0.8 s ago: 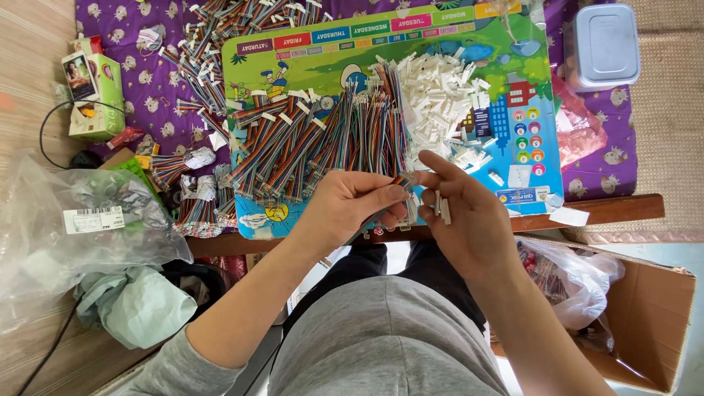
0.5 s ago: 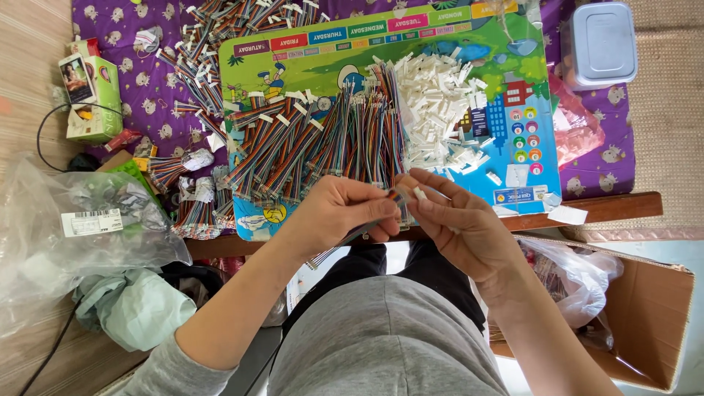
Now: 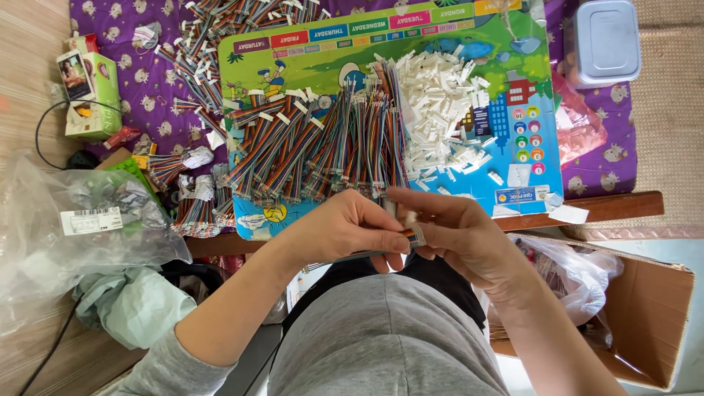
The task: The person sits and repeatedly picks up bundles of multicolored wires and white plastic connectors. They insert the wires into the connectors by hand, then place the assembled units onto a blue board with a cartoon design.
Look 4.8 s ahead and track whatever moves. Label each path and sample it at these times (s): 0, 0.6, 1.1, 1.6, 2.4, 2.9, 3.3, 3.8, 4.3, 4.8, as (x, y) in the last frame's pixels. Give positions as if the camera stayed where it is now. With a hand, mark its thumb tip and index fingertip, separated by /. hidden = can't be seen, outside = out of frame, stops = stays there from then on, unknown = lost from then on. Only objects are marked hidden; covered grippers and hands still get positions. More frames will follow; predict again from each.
multicolored wire bundle: (357, 253) (343, 240) (339, 241) (335, 246) (333, 253) (342, 245) (375, 232) (372, 226) (275, 155) hidden
white plastic connector: (411, 219) (414, 228) (410, 227) (406, 236) (400, 241) (405, 234) (398, 233) (394, 223) (299, 127) hidden
white plastic connector: (444, 232) (444, 246) hidden hidden hidden hidden hidden hidden hidden hidden
left hand: (410, 248)/(412, 250) (395, 242)/(395, 245) (394, 242)/(392, 247) (392, 252)/(393, 253) (389, 254)/(391, 258) (389, 246)/(393, 263) (384, 236)/(379, 255) (381, 233)/(370, 249) (306, 141)/(300, 119) (399, 181)/(411, 176)
right hand: (413, 230)/(396, 197) (423, 231)/(412, 219) (418, 232)/(409, 217) (413, 241)/(403, 226) (399, 244)/(395, 239) (403, 237)/(401, 231) (395, 237)/(396, 232) (392, 228)/(393, 226) (395, 192)/(414, 189) (423, 182)/(415, 188)

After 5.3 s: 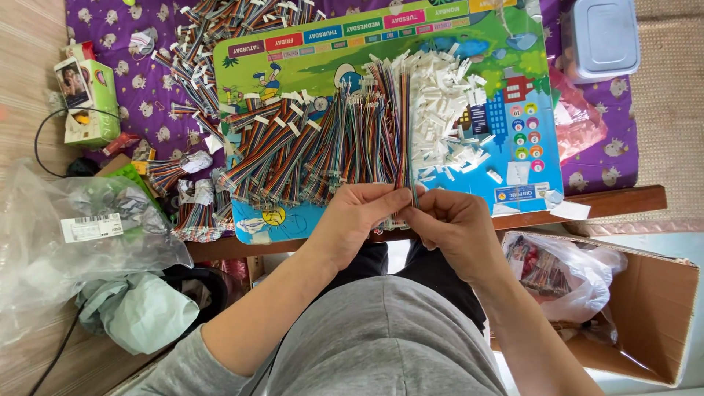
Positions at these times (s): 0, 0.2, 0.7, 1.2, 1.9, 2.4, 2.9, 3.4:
multicolored wire bundle: (405, 148) (396, 168) (388, 177) (382, 247) (376, 243) (360, 258) (359, 276) (346, 257)
white plastic connector: hidden hidden hidden hidden hidden (421, 209) (411, 248) (416, 245)
left hand: (411, 193)/(421, 193) (412, 197)/(416, 196) (395, 161)/(405, 165) (421, 218)/(420, 223) (412, 213)/(413, 213) (401, 245)/(405, 245) (405, 278)/(409, 276) (399, 260)/(400, 261)
right hand: (403, 211)/(406, 218) (403, 227)/(410, 233) (405, 251)/(412, 257) (409, 182)/(401, 191) (437, 177)/(413, 204) (417, 225)/(414, 186) (409, 252)/(400, 246) (425, 247)/(415, 240)

